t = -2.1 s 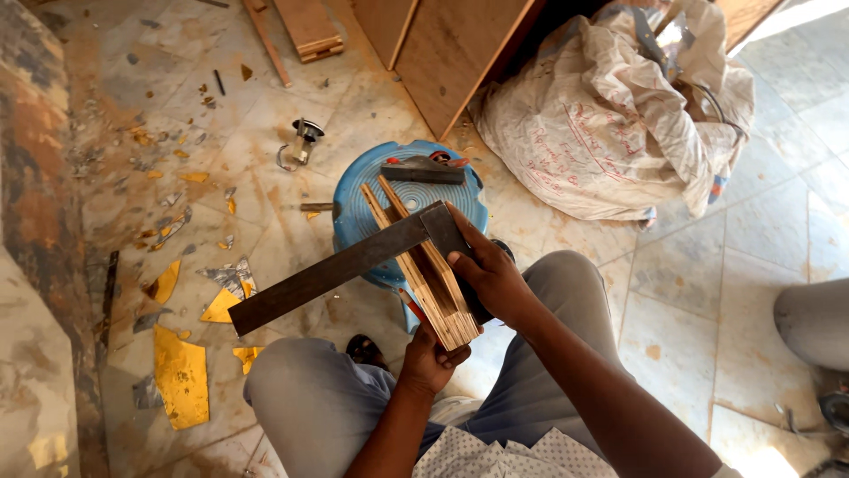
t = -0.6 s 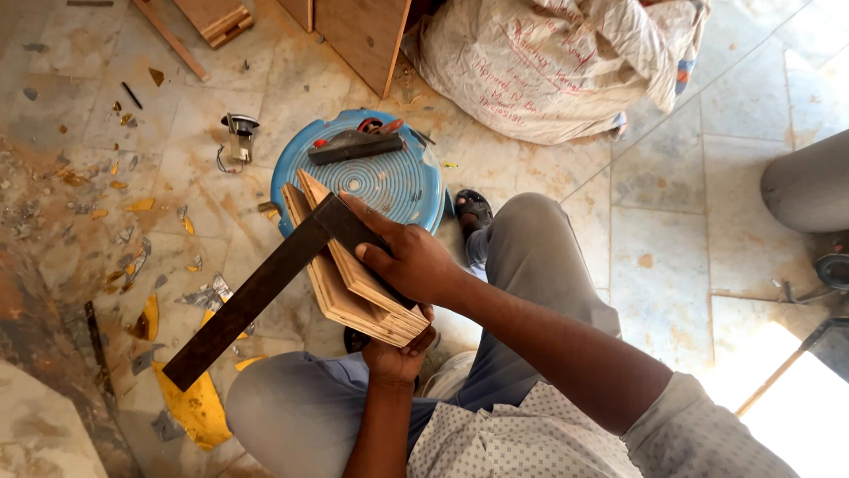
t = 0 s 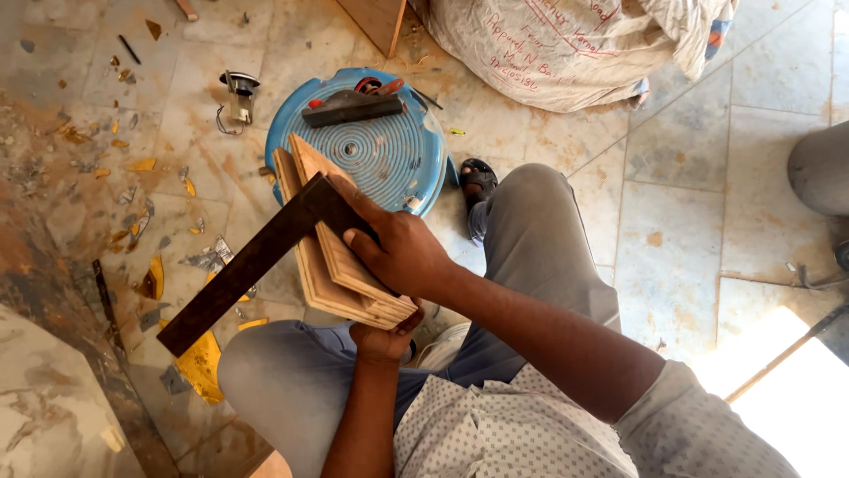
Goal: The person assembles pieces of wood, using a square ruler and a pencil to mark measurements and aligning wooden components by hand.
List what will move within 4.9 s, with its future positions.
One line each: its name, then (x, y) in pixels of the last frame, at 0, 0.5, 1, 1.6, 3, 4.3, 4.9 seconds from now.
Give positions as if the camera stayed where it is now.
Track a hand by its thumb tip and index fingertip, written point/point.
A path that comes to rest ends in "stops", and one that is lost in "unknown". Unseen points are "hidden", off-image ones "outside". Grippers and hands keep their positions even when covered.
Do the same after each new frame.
grooved plywood assembly: (334, 246) (341, 247) (365, 243) (373, 236) (324, 183) (324, 190) (317, 194)
dark metal try square: (275, 239) (280, 242) (309, 236) (346, 266) (293, 206) (344, 132) (341, 138)
orange pencil with white end: hidden hidden (362, 294) (382, 298) (331, 232) (305, 193) (294, 204)
left hand: (364, 302)/(396, 288) (371, 302)/(401, 280) (380, 299)/(410, 287) (395, 300)/(406, 290) (346, 221)/(352, 226) (320, 195)/(294, 185) (311, 204)/(284, 196)
right hand: (349, 236)/(339, 169) (361, 236)/(354, 171) (386, 236)/(382, 192) (409, 262)/(407, 263) (354, 188)/(367, 193) (382, 178)/(390, 190) (382, 180)/(389, 199)

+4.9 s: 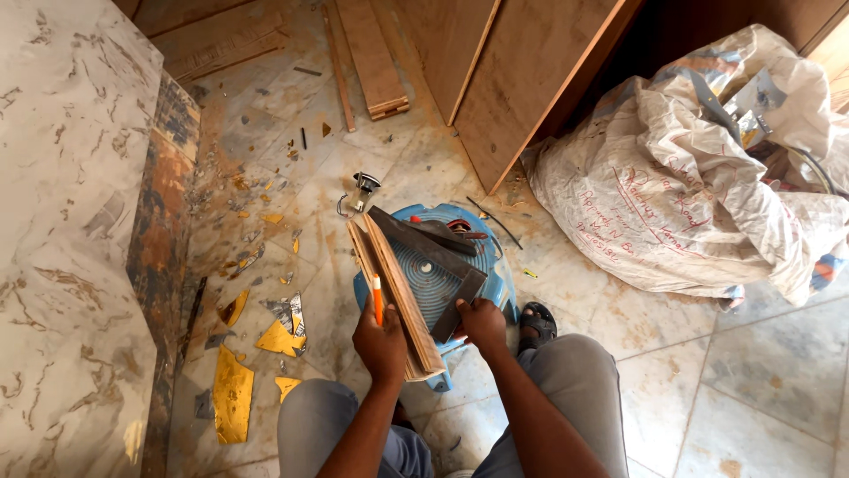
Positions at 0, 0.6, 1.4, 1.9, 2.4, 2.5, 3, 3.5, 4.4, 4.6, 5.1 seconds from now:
grooved plywood assembly: (399, 299) (394, 298) (399, 298) (391, 298) (394, 298) (394, 296) (388, 293) (387, 279) (400, 257) (398, 256) (405, 271)
dark metal try square: (438, 254) (436, 261) (442, 267) (431, 275) (439, 266) stops
orange pencil with white end: (378, 301) (375, 301) (379, 301) (455, 305) (484, 294) (486, 292) (483, 286) (477, 281) hidden hidden (485, 262)
left hand: (391, 306)/(373, 292) (391, 306)/(371, 292) (401, 302)/(380, 298) (436, 315)/(432, 305) (426, 310)/(375, 272) (421, 308)/(367, 271) (406, 296)/(355, 260) (406, 303)/(374, 255) (447, 288)/(442, 276) (449, 284)/(447, 280) (444, 291)/(440, 274)
right hand: (460, 300)/(461, 320) (458, 301)/(464, 324) (461, 308)/(462, 318) (456, 317)/(454, 310) (499, 289)/(494, 289) (499, 288)/(496, 288) (498, 282)/(494, 281) (489, 279)/(488, 277) unknown

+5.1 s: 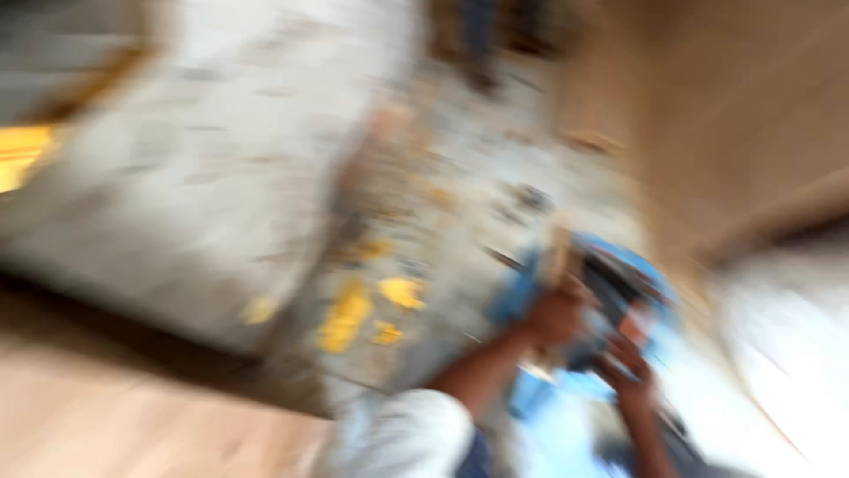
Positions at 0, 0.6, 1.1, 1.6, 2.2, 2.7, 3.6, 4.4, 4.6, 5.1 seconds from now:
grooved plywood assembly: (554, 281) (557, 283) (556, 281) (555, 285) (548, 287) (537, 281) (558, 315) (561, 334) (567, 335) (560, 361)
dark metal try square: (608, 295) (608, 295) (608, 295) (608, 295) (608, 315) (606, 317) (788, 351) (640, 318) (660, 324) (658, 349)
orange pencil with white end: (634, 321) (624, 327) (604, 327) (659, 350) (617, 337) (614, 342) (775, 429) (661, 388) (656, 387) (652, 387)
left hand: (581, 322)/(586, 305) (571, 300)/(551, 241) (567, 298)/(550, 241) (567, 302)/(537, 244) (554, 306)/(529, 262) (534, 294)/(511, 256) (518, 308)/(548, 277) (583, 398)/(628, 320) (573, 379)/(644, 340) (572, 389)/(642, 361)
right hand: (596, 355)/(605, 333) (588, 354)/(603, 332) (571, 354)/(588, 326) (643, 348)/(644, 359) (584, 340)/(626, 345) (590, 341)/(599, 352) (756, 396)/(740, 410) (632, 364)/(625, 370) (629, 362)/(620, 370) (621, 356)/(612, 364)

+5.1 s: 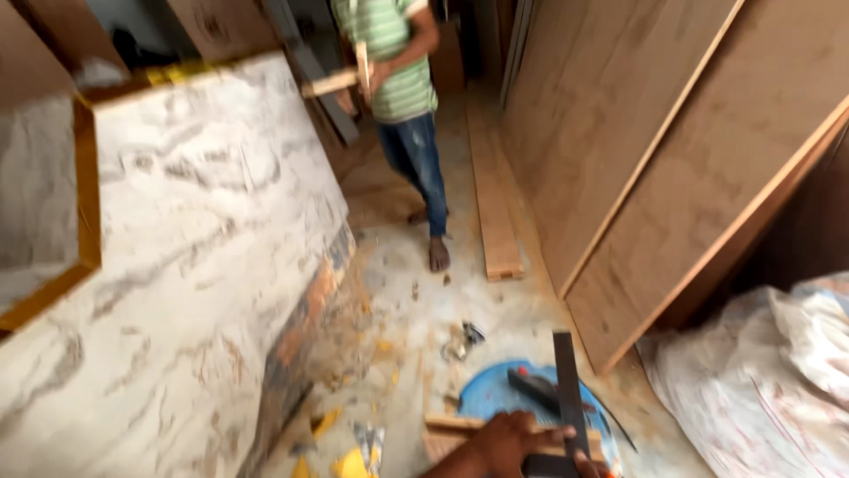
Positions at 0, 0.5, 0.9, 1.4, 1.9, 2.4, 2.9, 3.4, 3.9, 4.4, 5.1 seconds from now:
grooved plywood assembly: (504, 442) (500, 413) (501, 413) (505, 414) (503, 403) (501, 397) (495, 398) (495, 401) (499, 398) (501, 397) (505, 405)
dark metal try square: (570, 402) (563, 377) (565, 377) (570, 380) (572, 372) (576, 364) (576, 367) (577, 369) (581, 366) (579, 371) (576, 372)
orange pencil with white end: (605, 444) (601, 446) (604, 445) (598, 452) (588, 448) (592, 445) (600, 439) (627, 427) (592, 458) (598, 451) (601, 454)
left hand: (525, 469)/(571, 419) (513, 452)/(562, 400) (515, 451)/(564, 400) (516, 450)/(567, 399) (517, 442)/(569, 391) (519, 438)/(565, 380) (515, 440)/(565, 384) (516, 442)/(565, 384) (519, 440)/(566, 382) (524, 445)/(568, 384) (525, 447)/(567, 386)
right hand: (568, 421)/(566, 432) (571, 425)/(566, 440) (573, 424)/(572, 440) (566, 430)/(603, 418) (571, 424)/(596, 404) (577, 419)/(596, 400) (583, 422)/(594, 405) (628, 419)/(617, 416) (579, 423)/(589, 415) stops

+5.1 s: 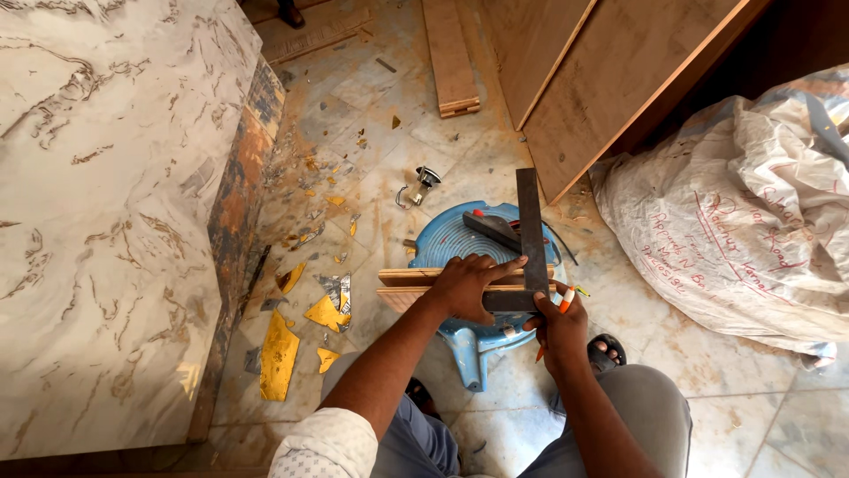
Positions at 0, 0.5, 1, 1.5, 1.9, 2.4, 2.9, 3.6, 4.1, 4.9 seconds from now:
grooved plywood assembly: (464, 288) (461, 288) (462, 289) (451, 282) (453, 279) (451, 281) stops
orange pencil with white end: (558, 316) (558, 316) (561, 314) (545, 317) (548, 312) (545, 313) (589, 301) (564, 281) (566, 284) (572, 297)
right hand: (539, 294)/(546, 284) (537, 295)/(544, 283) (537, 295)/(545, 283) (528, 293)/(541, 279) (529, 291)/(539, 275) (527, 292)/(535, 278) (616, 280)/(585, 275) (556, 273)/(553, 263) (556, 273)/(552, 267) (564, 288)/(557, 286)

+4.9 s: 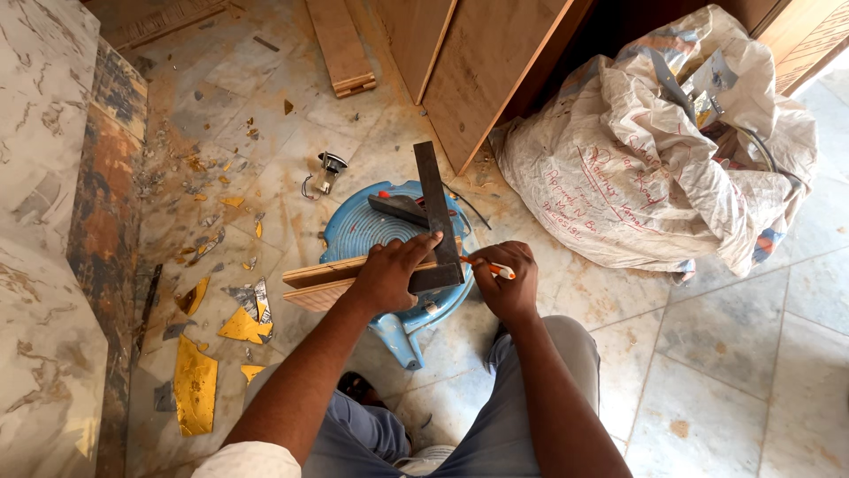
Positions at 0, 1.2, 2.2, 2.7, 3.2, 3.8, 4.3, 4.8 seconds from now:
grooved plywood assembly: (370, 275) (372, 276) (371, 276) (363, 273) (353, 267) stops
orange pencil with white end: (491, 267) (499, 266) (508, 260) (478, 288) stops
right hand: (482, 260)/(476, 259) (491, 255)/(483, 257) (495, 250)/(489, 265) (455, 270)/(447, 286) (449, 273)/(444, 285) (451, 266)/(442, 278) stops

